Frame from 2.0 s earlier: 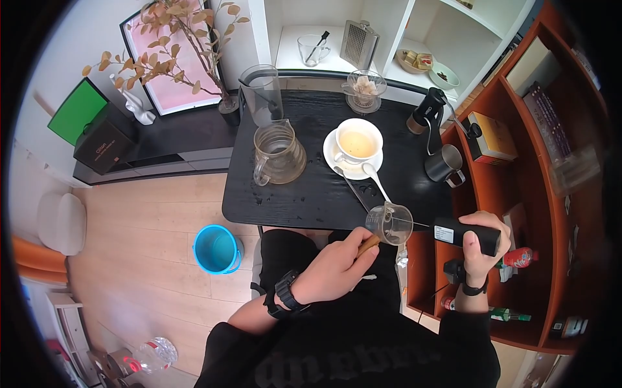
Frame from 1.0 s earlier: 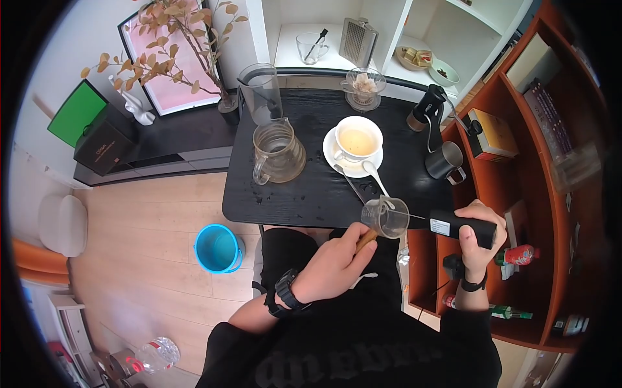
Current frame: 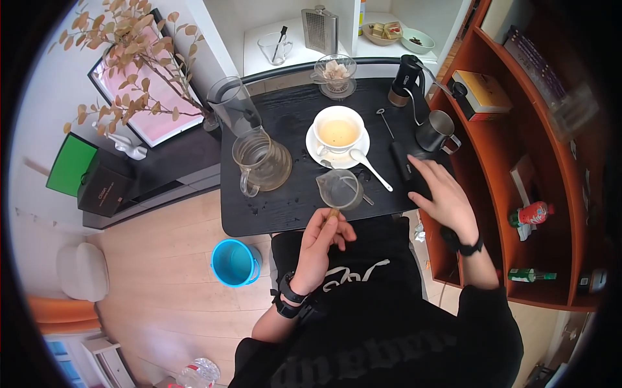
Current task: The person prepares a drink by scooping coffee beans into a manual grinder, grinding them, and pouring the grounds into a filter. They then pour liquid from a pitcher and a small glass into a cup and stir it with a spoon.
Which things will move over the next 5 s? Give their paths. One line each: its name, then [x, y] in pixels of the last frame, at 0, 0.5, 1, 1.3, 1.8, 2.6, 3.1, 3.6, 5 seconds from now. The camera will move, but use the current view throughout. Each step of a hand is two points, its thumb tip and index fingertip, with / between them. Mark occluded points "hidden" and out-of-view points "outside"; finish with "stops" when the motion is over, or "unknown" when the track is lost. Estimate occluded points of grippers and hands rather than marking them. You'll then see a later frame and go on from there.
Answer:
small glass cup with wooden handle: [341, 190] [350, 186] [365, 123] [371, 116] [381, 124] stops
white ceramic cup: [338, 130] [338, 130] [338, 130] [338, 130] [338, 130] [338, 130] [339, 130] [337, 128] [309, 168]
left hand: [333, 218]/[345, 218] [362, 217]/[371, 207] [337, 226]/[343, 223] [333, 227]/[340, 227] [333, 229]/[341, 233] [326, 193]/[320, 180] [320, 143]/[327, 157] [317, 140]/[327, 155] [273, 202]/[294, 220]
right hand: [413, 193]/[410, 164] [378, 213]/[360, 227] [382, 152]/[389, 157] [387, 143]/[388, 154] [394, 135]/[388, 150] [416, 177]/[410, 167] [423, 195]/[416, 184] [422, 197]/[413, 191] [423, 196]/[413, 196]

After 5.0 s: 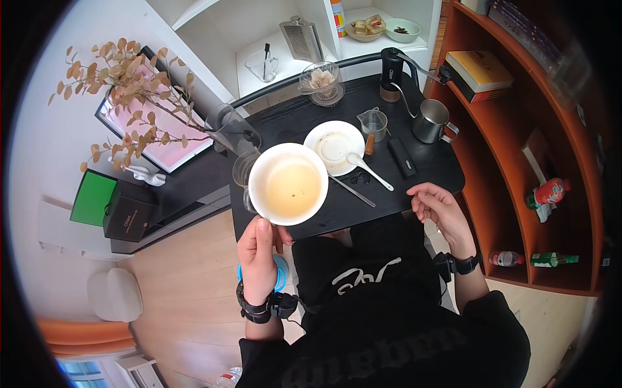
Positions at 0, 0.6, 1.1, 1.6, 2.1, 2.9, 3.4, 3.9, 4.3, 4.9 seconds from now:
white ceramic cup: [289, 184] [286, 192] [286, 192] [292, 202] [285, 203] [323, 135] [328, 137] stops
left hand: [259, 220]/[283, 233] [256, 227]/[277, 243] [256, 222]/[273, 243] [257, 231]/[275, 249] [246, 227]/[255, 254] [305, 151]/[312, 171] [314, 155]/[320, 175] [321, 156]/[330, 175] [320, 163]/[321, 168] [241, 198]/[244, 197]

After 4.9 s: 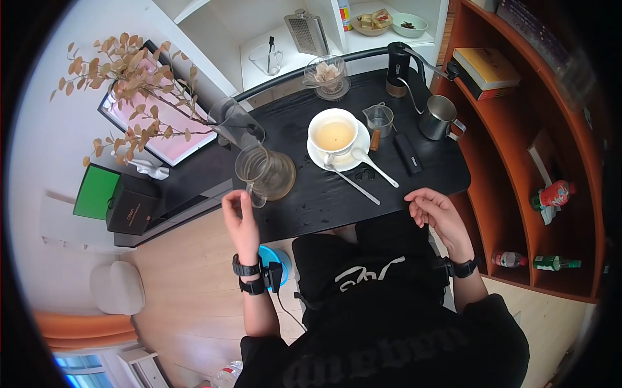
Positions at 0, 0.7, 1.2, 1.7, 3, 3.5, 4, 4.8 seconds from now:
ribbed glass coffee carafe: [265, 172] [262, 181] [239, 199] [241, 213] [252, 225] [255, 227] [228, 215] [244, 225]
left hand: [243, 193]/[246, 192] [236, 193]/[245, 205] [224, 227]/[233, 243] [200, 237]/[210, 259] [212, 245]/[222, 265] [211, 241]/[217, 263] [212, 248]/[222, 261] [202, 247]/[210, 268]

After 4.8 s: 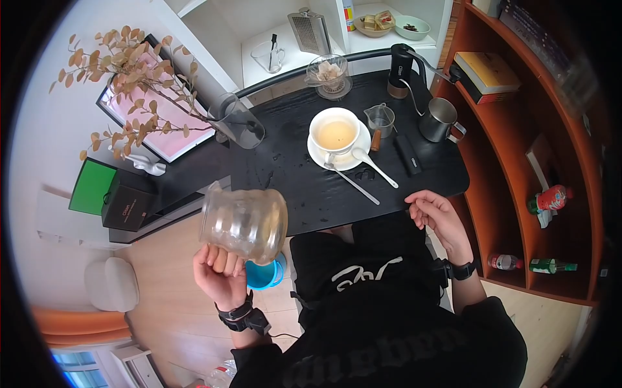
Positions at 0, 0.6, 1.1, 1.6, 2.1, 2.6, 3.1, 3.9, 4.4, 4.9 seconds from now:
ribbed glass coffee carafe: [244, 222] [245, 216] [225, 208] [240, 201] [269, 177] [276, 170] stops
steel gooseneck kettle: [438, 119] [438, 119] [438, 119] [438, 119] [438, 119] [438, 119] [436, 120] [428, 134] [402, 99] [400, 107]
left hand: [201, 244]/[208, 266] [215, 234]/[222, 255] [199, 239]/[212, 257] [208, 216]/[215, 237] [250, 191]/[257, 206] [247, 198]/[247, 196] [232, 236]/[228, 231] [239, 244]/[233, 242] [230, 253]/[228, 253] [239, 250]/[238, 253]

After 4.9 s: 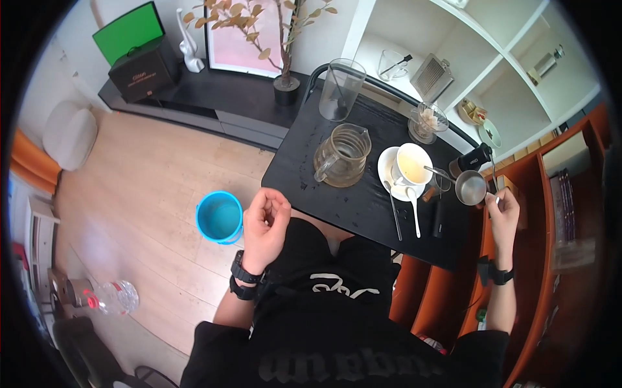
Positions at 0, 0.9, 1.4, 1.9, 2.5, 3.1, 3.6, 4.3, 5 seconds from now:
ribbed glass coffee carafe: [342, 156] [342, 156] [342, 156] [342, 156] [342, 156] [342, 156] [342, 156] [342, 156] [331, 150]
steel gooseneck kettle: [469, 188] [461, 228] [469, 229] stops
left hand: [287, 202]/[284, 204] [382, 157]/[366, 123] [377, 148]/[369, 122] [375, 146]/[368, 124] [375, 147]/[367, 125] [375, 147]/[367, 125] [375, 147]/[368, 124] [345, 152]/[336, 155] [328, 164]/[310, 185]
right hand: [490, 195]/[494, 207] [473, 243]/[470, 251] [455, 236]/[454, 231] [434, 194]/[425, 196] [445, 197]/[442, 199] [446, 197]/[436, 200] [438, 205]/[429, 207] [441, 251]/[443, 231] [437, 258]/[431, 246]

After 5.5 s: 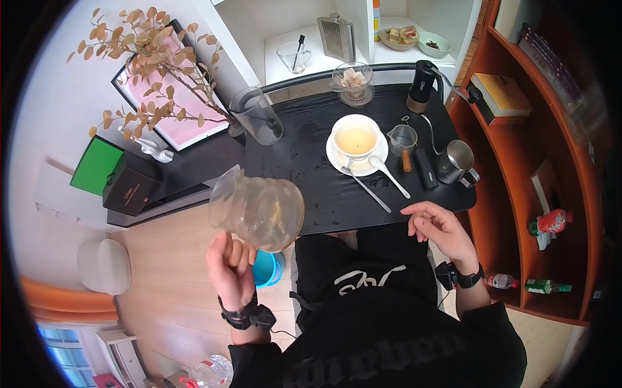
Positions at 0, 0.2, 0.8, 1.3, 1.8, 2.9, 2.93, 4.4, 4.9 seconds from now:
small glass cup with wooden handle: [402, 141] [402, 141] [402, 141] [402, 141] [402, 141] [402, 141] [402, 141] [393, 124] [384, 126]
ribbed glass coffee carafe: [257, 209] [243, 216] [264, 212] [294, 167] [297, 166] [306, 166] stops
left hand: [217, 232]/[225, 258] [231, 249]/[239, 272] [230, 233]/[238, 261] [281, 180]/[287, 200] [286, 178]/[287, 191] [309, 155]/[292, 136] [309, 155]/[293, 136] [334, 238]/[323, 209] [333, 233]/[323, 208]
right hand: [416, 220]/[404, 213] [416, 221]/[404, 213] [414, 225]/[402, 217] [415, 222]/[403, 218] [407, 220]/[396, 216] [442, 200]/[433, 197] [447, 197]/[439, 193] [404, 153]/[402, 139] [401, 153]/[398, 138]

